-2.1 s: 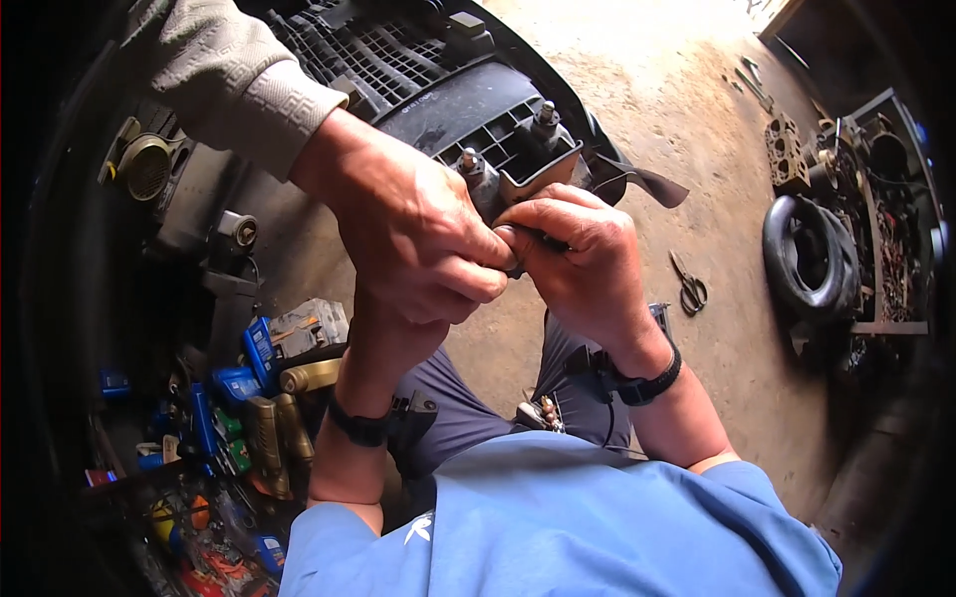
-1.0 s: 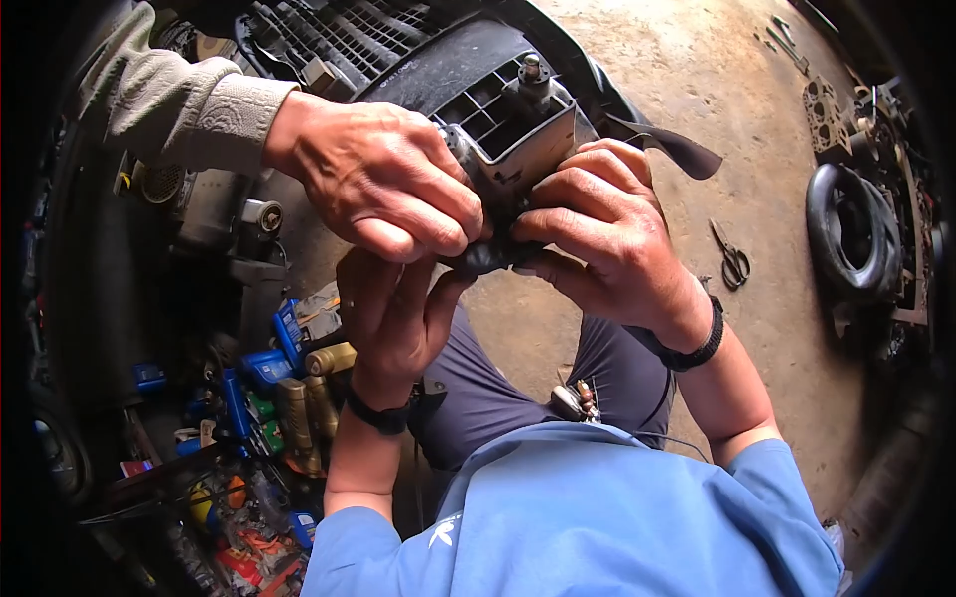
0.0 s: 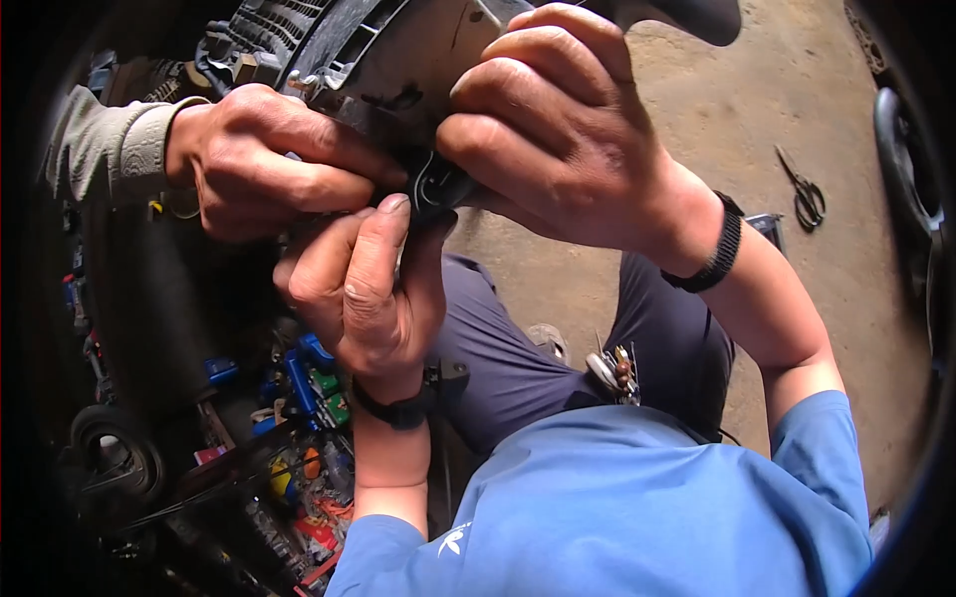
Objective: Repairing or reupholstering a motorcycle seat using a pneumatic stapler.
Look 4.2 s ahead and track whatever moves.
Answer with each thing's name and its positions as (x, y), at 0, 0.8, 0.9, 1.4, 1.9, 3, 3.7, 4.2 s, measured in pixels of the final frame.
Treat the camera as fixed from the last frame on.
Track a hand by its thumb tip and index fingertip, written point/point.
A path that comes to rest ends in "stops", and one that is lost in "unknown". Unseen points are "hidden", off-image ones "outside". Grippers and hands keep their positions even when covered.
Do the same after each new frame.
black motorcycle seat with vinyl cover: (351, 30) (309, 13) (317, 12) (290, 21) (310, 13) (307, 5) (315, 21) (306, 43)
left hand: (432, 212)/(403, 189) (371, 233)/(398, 175) (374, 229)/(388, 187) (382, 223)/(357, 176) (337, 186)/(394, 222) (438, 236)/(419, 221) (453, 167)/(422, 147) (430, 173)/(404, 172)
right hand: (465, 155)/(455, 129) (470, 197)/(440, 126) (469, 200)/(417, 134) (442, 179)/(434, 158) (439, 186)/(443, 173) (478, 170)/(451, 131) (549, 223)/(495, 182) (526, 265)/(451, 216)

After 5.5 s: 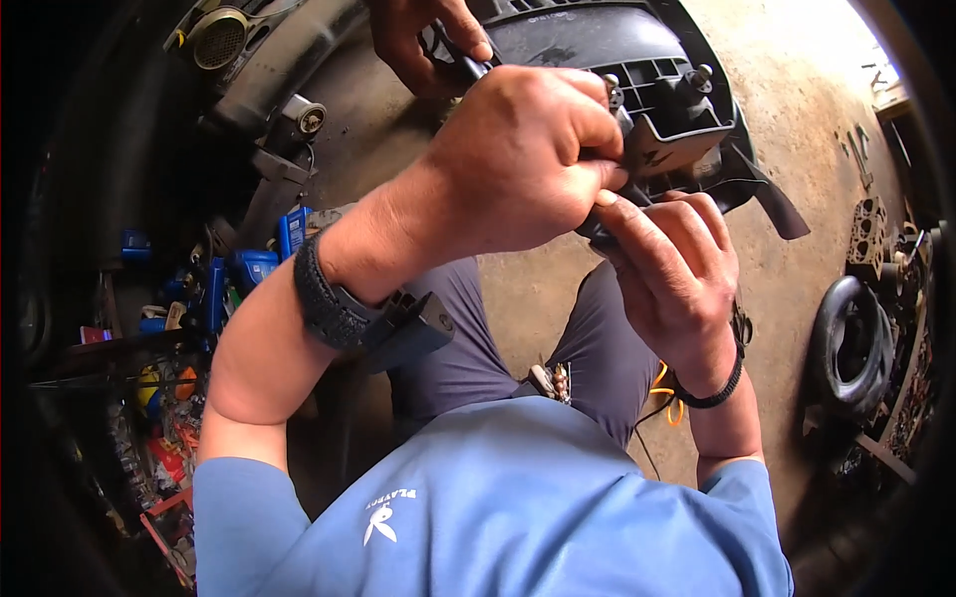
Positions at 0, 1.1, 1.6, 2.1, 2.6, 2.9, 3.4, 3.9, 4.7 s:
black motorcycle seat with vinyl cover: (568, 37) (549, 59) (545, 10) (577, 51) (578, 46) (559, 45) (564, 45) (559, 42) (558, 33)
left hand: (595, 166)/(602, 157) (546, 215)/(569, 191) (551, 164)/(554, 157) (599, 251)/(596, 235) (609, 231)/(602, 211) (561, 188)/(578, 195) (570, 159)/(558, 206) (558, 241)/(558, 200) (533, 225)/(563, 197)
right hand: (613, 243)/(590, 198) (635, 263)/(610, 204) (655, 271)/(636, 218) (650, 279)/(640, 221) (643, 277)/(625, 220) (629, 281)/(604, 223) (621, 276)/(600, 217) (615, 265)/(595, 213) (610, 271)/(596, 225)

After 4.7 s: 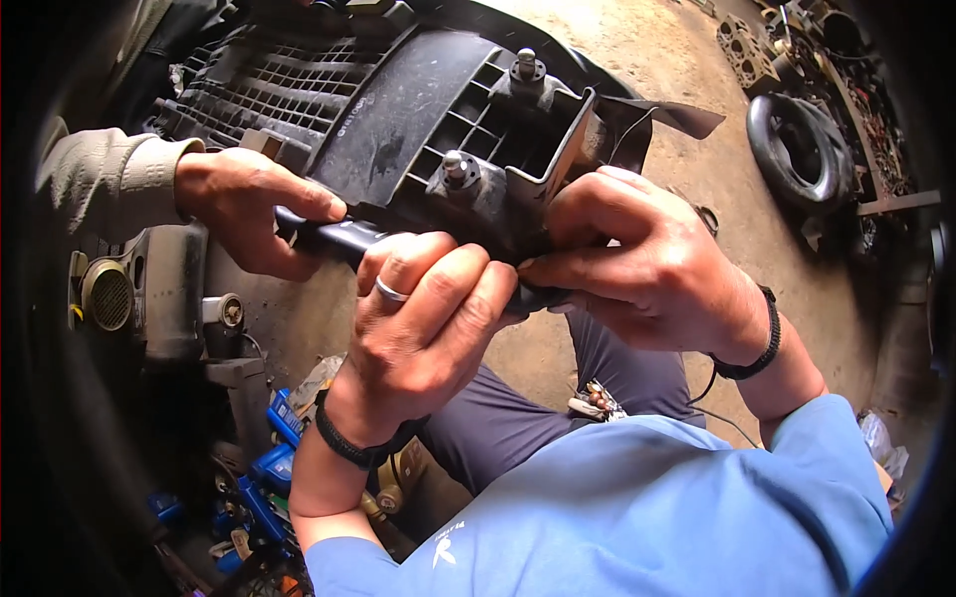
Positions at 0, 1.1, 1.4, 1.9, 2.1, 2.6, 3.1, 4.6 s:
black motorcycle seat with vinyl cover: (381, 116) (376, 144) (380, 135) (401, 128) (392, 125) (448, 103) (426, 98) (391, 132)
left hand: (485, 307)/(494, 270) (509, 315)/(499, 275) (516, 320)/(501, 283) (505, 315)/(523, 286) (497, 315)/(527, 281) (482, 344)/(511, 285) (492, 335)/(519, 268) (504, 330)/(540, 267)
right hand: (579, 300)/(542, 276) (562, 295)/(536, 266) (554, 307)/(532, 275) (558, 295)/(527, 236) (559, 284)/(531, 221) (584, 308)/(581, 236) (561, 293)/(573, 253) (579, 291)/(569, 255)

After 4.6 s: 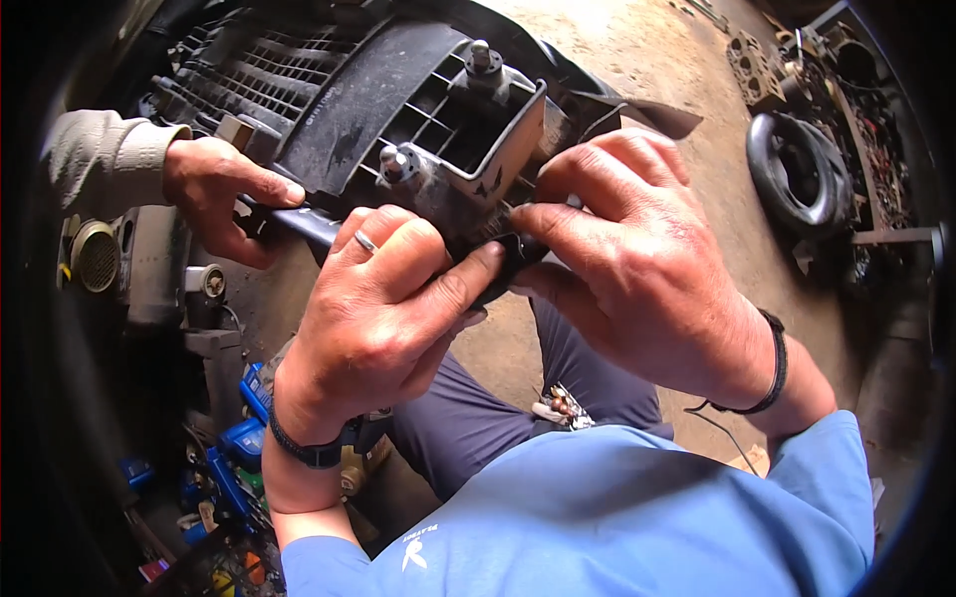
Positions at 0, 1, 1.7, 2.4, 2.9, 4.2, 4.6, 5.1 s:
left hand: (454, 316)/(492, 253) (479, 298)/(502, 196) (456, 291)/(481, 213) (470, 300)/(499, 264) (465, 305)/(501, 260) (460, 292)/(498, 259) (468, 287)/(500, 247) (476, 276)/(489, 254)
right hand: (533, 282)/(523, 243) (551, 262)/(551, 247) (522, 259)/(513, 243) (515, 224)/(505, 209) (548, 221)/(549, 180) (514, 240)/(520, 217) (539, 241)/(531, 222) (491, 222)/(494, 211)

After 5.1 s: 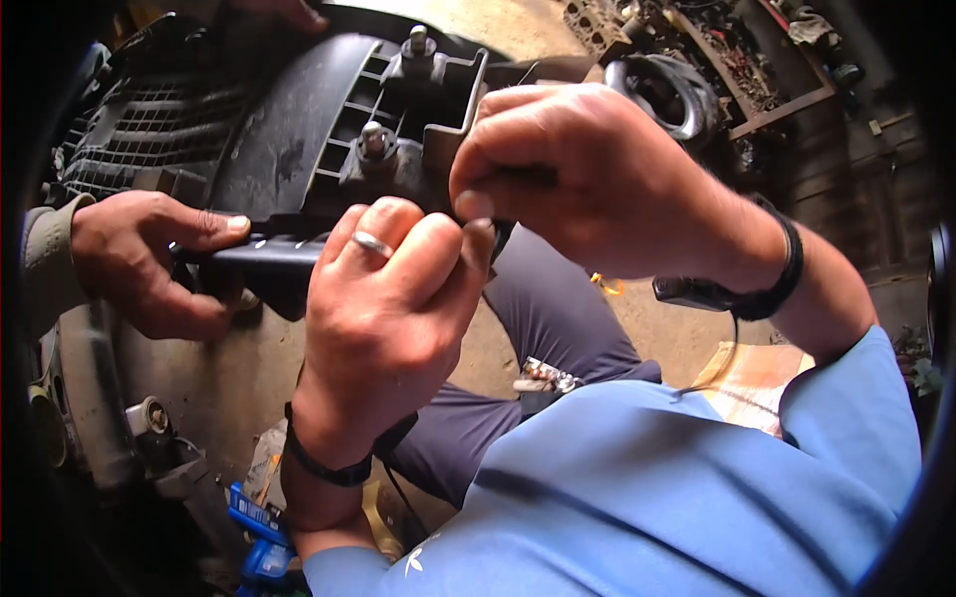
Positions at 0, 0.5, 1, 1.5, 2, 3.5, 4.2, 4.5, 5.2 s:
black motorcycle seat with vinyl cover: (291, 131) (295, 122) (292, 123) (303, 118) (300, 115) (306, 112) (294, 119) (286, 125) (284, 120)
left hand: (460, 268)/(470, 240) (461, 283)/(479, 234) (461, 293)/(471, 235) (461, 285)/(471, 240) (450, 293)/(458, 238) (446, 308)/(460, 244) (451, 301)/(458, 249) (455, 303)/(452, 248) (427, 314)/(410, 221)
right hand: (468, 204)/(467, 194) (517, 215)/(500, 199) (495, 218)/(479, 206) (474, 241)/(459, 234) (460, 250)/(448, 239) (482, 289)/(481, 262) (509, 262)/(488, 225) (499, 278)/(487, 234) (489, 272)/(486, 240)

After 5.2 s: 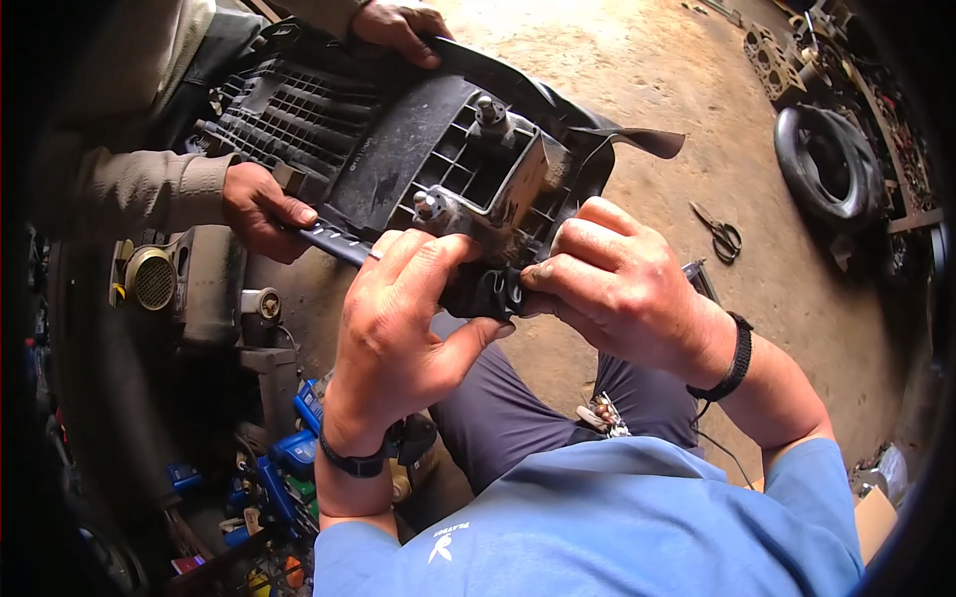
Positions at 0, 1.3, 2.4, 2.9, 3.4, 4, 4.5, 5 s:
black motorcycle seat with vinyl cover: (388, 146) (397, 142) (403, 137) (406, 132) (400, 138) (396, 141) (408, 136) (402, 151)
left hand: (478, 321)/(473, 248) (457, 361)/(472, 345) (476, 321)/(487, 306) (483, 334)/(500, 316) (468, 344)/(475, 321) (473, 369)/(479, 343) (456, 385)/(446, 352) (487, 353)/(475, 341)
right hand: (541, 306)/(536, 281) (541, 302)/(549, 283) (535, 303)/(551, 284) (538, 306)/(554, 288) (536, 305)/(553, 289) (547, 299)/(562, 284) (545, 295)/(557, 281) (544, 296)/(561, 272)

